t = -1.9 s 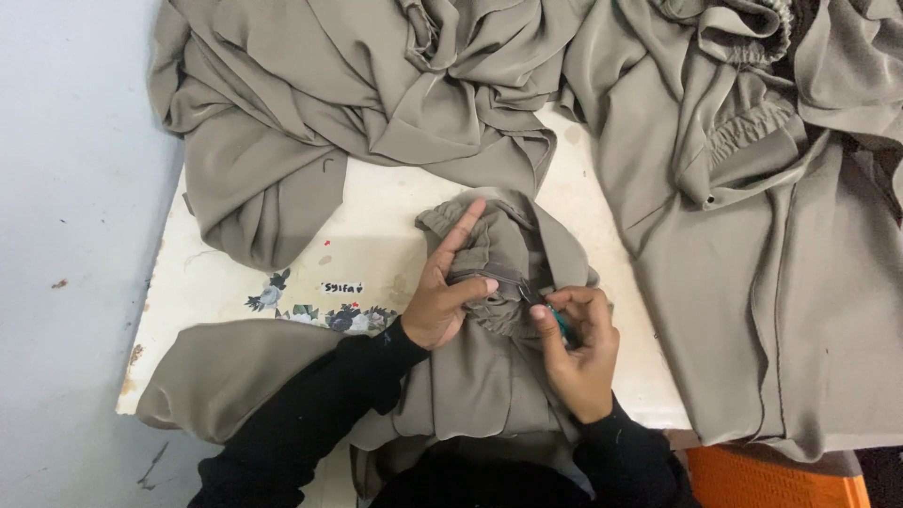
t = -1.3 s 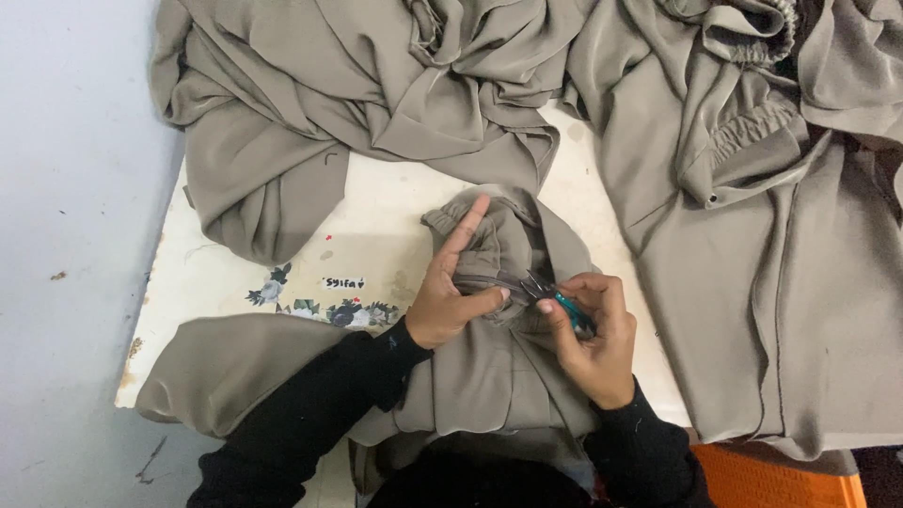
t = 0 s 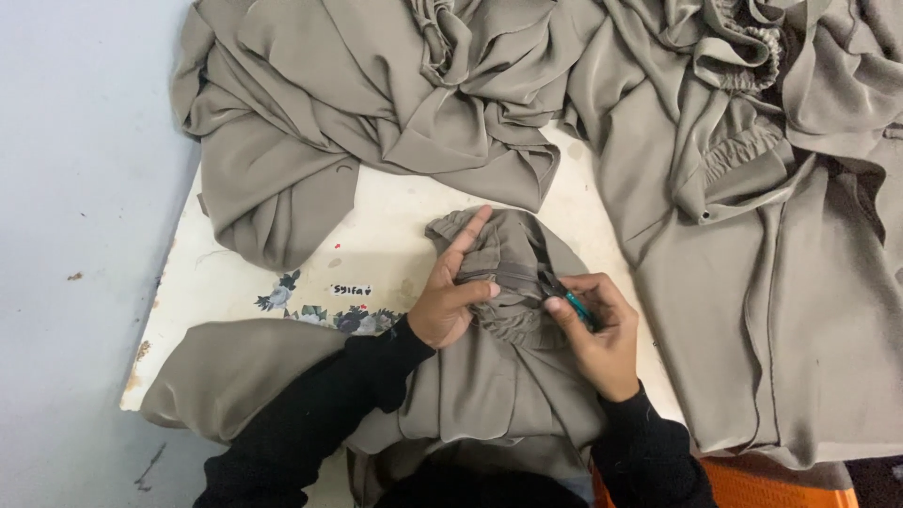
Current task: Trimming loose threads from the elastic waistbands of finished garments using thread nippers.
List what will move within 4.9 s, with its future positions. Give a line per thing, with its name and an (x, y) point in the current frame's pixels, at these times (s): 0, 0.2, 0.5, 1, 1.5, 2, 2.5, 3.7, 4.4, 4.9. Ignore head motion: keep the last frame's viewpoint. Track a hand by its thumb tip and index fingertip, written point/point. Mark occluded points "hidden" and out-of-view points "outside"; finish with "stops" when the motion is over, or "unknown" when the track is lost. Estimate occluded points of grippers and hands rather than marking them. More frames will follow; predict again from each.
teal thread nippers: (571, 301) (568, 303) (575, 296) (569, 212) (546, 281) (536, 296) (559, 260) (559, 264) (544, 281) (547, 277)
left hand: (500, 292)/(487, 212) (501, 290)/(490, 209) (489, 274)/(481, 209) (508, 265)/(475, 222) (489, 249)/(461, 210) (487, 250)/(502, 234) (505, 268)/(493, 218) (507, 275)/(494, 230) (511, 279)/(496, 225) (517, 285)/(506, 230)
right hand: (546, 297)/(560, 279) (544, 298)/(549, 288) (541, 289)/(559, 266) (525, 214)/(538, 216) (525, 280)/(508, 263) (524, 284)/(516, 267) (538, 259)/(549, 241) (537, 256)/(548, 242) (521, 270)/(521, 258) (521, 281)/(531, 261)

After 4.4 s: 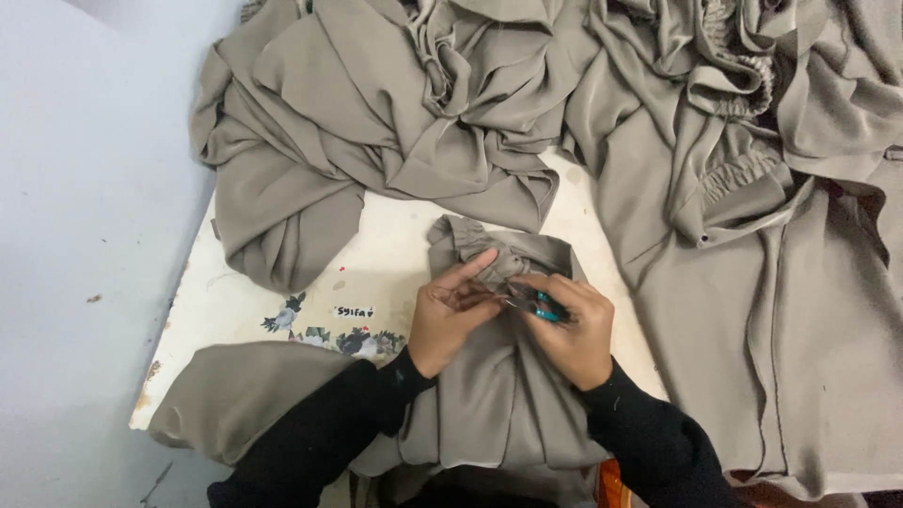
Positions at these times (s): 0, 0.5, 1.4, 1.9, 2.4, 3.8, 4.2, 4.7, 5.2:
teal thread nippers: (538, 306) (542, 301) (535, 294) (534, 299) (567, 311) (595, 318) (576, 365) (549, 370) (569, 358)
left hand: (507, 304)/(492, 251) (513, 309)/(501, 255) (504, 295)/(486, 242) (503, 302)/(484, 249) (502, 293)/(484, 238) (492, 292)/(472, 230) (489, 292)/(448, 228) (498, 303)/(450, 237) (485, 292)/(447, 234)
right hand: (515, 295)/(515, 283) (517, 305)/(526, 285) (513, 298)/(526, 282) (513, 297)/(525, 284) (518, 300)/(540, 278) (532, 320)/(549, 310) (536, 368)/(539, 379) (519, 358)/(513, 333) (545, 376)/(535, 353)

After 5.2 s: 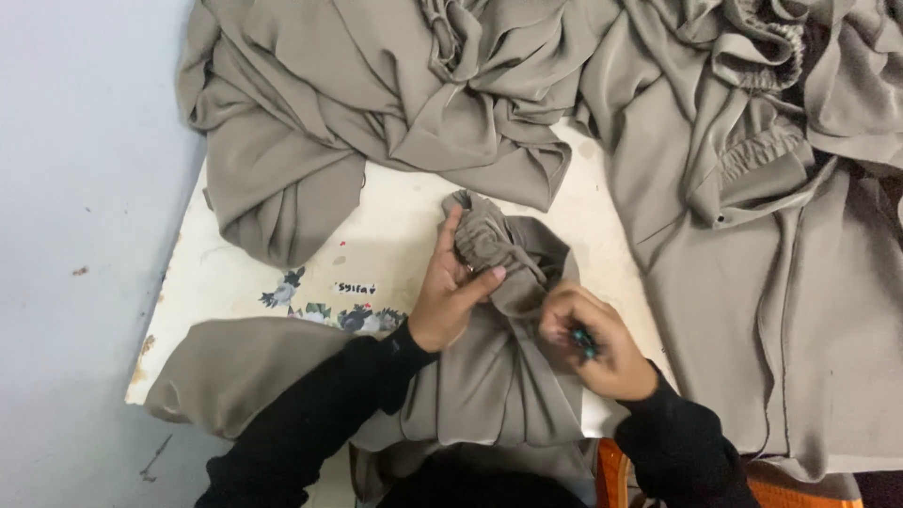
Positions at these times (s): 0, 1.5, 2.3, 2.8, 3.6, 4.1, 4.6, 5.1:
teal thread nippers: (583, 340) (553, 324) (621, 280) (562, 276) (554, 275) (555, 283) (556, 285) (561, 290)
left hand: (496, 270)/(455, 209) (502, 276)/(456, 209) (502, 283)/(503, 225) (518, 295)/(515, 286) (507, 271)/(508, 269) (499, 261)/(497, 261) stops
right hand: (559, 359)/(546, 334) (526, 326)/(544, 299) (582, 272)/(574, 273) (525, 273)/(525, 277) (522, 284)/(528, 258) (526, 290)/(533, 269) (536, 291)/(542, 280) (536, 296)/(544, 279)

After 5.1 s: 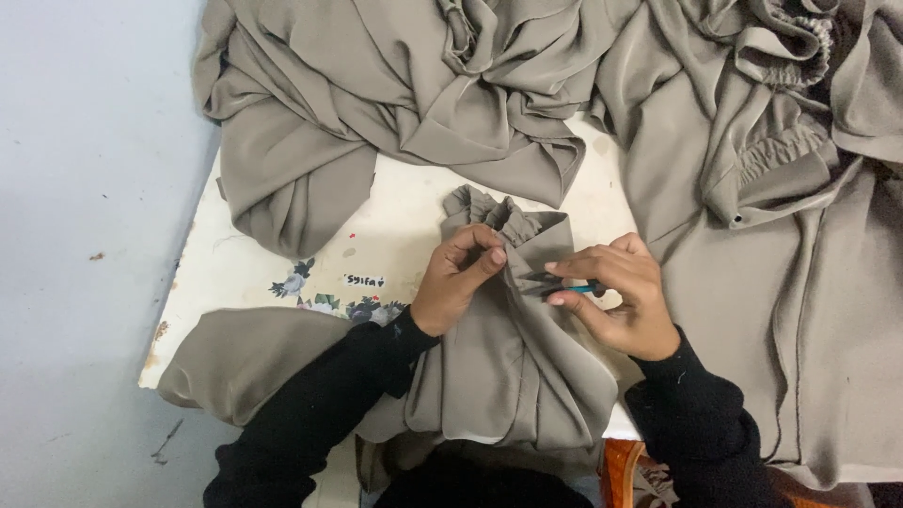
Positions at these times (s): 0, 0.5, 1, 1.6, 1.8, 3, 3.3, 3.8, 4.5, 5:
teal thread nippers: (569, 286) (630, 271) (571, 272) (601, 264) (606, 268) (531, 373) (569, 366) (624, 309) (562, 272) (564, 273)
left hand: (503, 251)/(500, 255) (522, 271)/(518, 264) (503, 245)/(508, 252) (507, 246)/(524, 252) (475, 224)/(492, 243) (499, 231)/(526, 235) (475, 226)/(480, 194) (475, 227)/(462, 201) (529, 285)/(504, 323) (522, 286)/(511, 311)
right hand: (543, 292)/(551, 275) (582, 262)/(581, 252) (547, 275)/(558, 256) (556, 286)/(572, 195) (565, 275)/(566, 254) (533, 327)/(521, 330) (592, 313)/(586, 327) (636, 285)/(631, 276) (541, 271)/(558, 256) (548, 271)/(559, 266)

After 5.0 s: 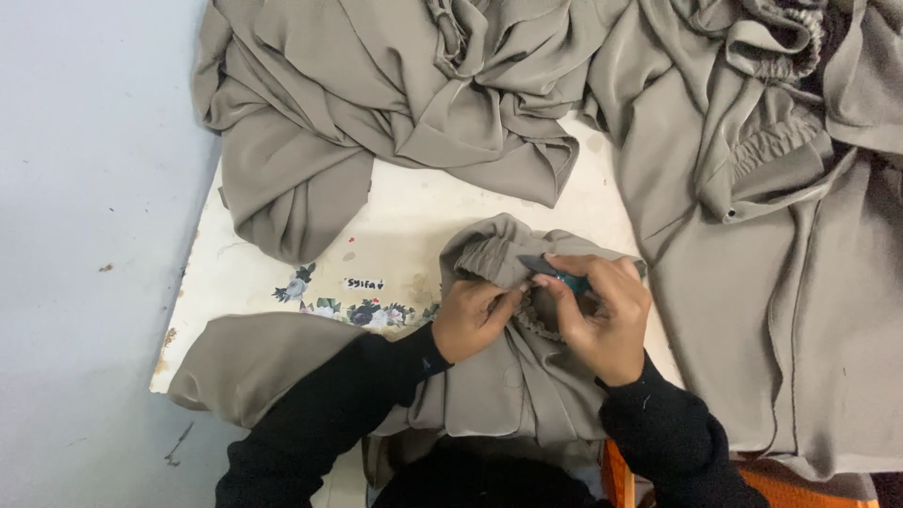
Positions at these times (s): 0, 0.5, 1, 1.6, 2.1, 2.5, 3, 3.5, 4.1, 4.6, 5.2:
taupe garment with elastic waistband: (512, 341) (514, 341) (510, 340) (510, 343) (509, 348) (510, 359) stops
teal thread nippers: (557, 274) (550, 281) (522, 282) (525, 283) (597, 280) (602, 252) (591, 268) (590, 280) (570, 265) (558, 273) (549, 300)
left hand: (519, 287)/(509, 311) (517, 290)/(510, 306) (511, 287)/(509, 299) (509, 289)/(511, 299) (500, 277)/(494, 255) (517, 283)/(519, 271) (519, 275)/(516, 268) (503, 259)/(513, 256) (510, 265)/(519, 265) (507, 258)/(513, 255) (507, 262)/(501, 257)
right hand: (542, 272)/(552, 267) (534, 282)/(542, 277) (523, 283)/(527, 277) (529, 283)/(529, 278) (566, 257)/(559, 261) (558, 250)/(549, 246) (537, 269)/(534, 251) (554, 312)/(558, 259) (552, 266)/(552, 257) (544, 276)/(543, 265) (538, 285)/(532, 274)

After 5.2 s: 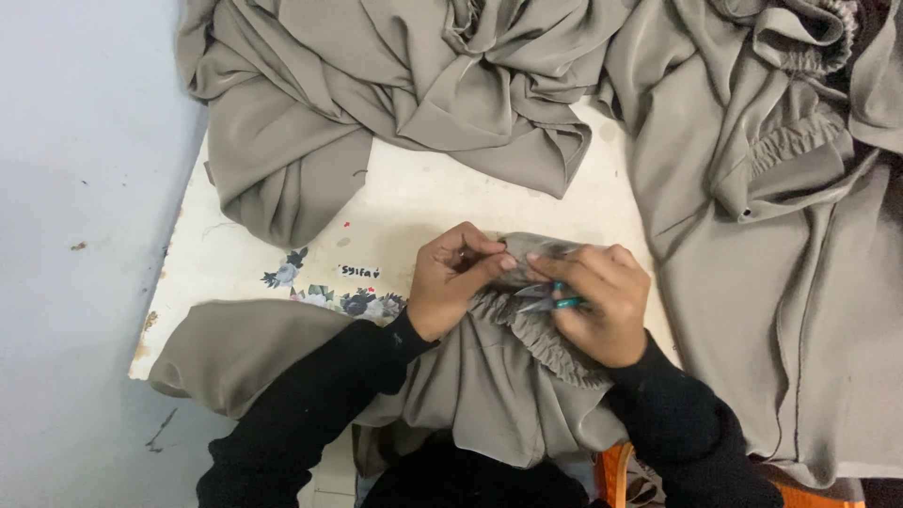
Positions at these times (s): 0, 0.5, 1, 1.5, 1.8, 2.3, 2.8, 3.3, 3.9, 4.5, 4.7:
teal thread nippers: (555, 298) (602, 272) (613, 312) (582, 300) (608, 284) (607, 290) (573, 259) (565, 265) (549, 267) stops
left hand: (511, 256)/(504, 250) (499, 248)/(492, 234) (482, 229)/(472, 219) (498, 249)/(486, 241) (498, 251)/(488, 246) (509, 258)/(486, 228) (508, 260)/(480, 231) (507, 260)/(481, 232) (506, 258)/(487, 227) stops
right hand: (543, 282)/(537, 270) (557, 261)/(554, 264) (580, 330)/(580, 337) (553, 281)/(530, 273) (554, 287)/(555, 283) (558, 296)/(562, 301) (566, 264)/(565, 254) (557, 263)/(557, 260) stops

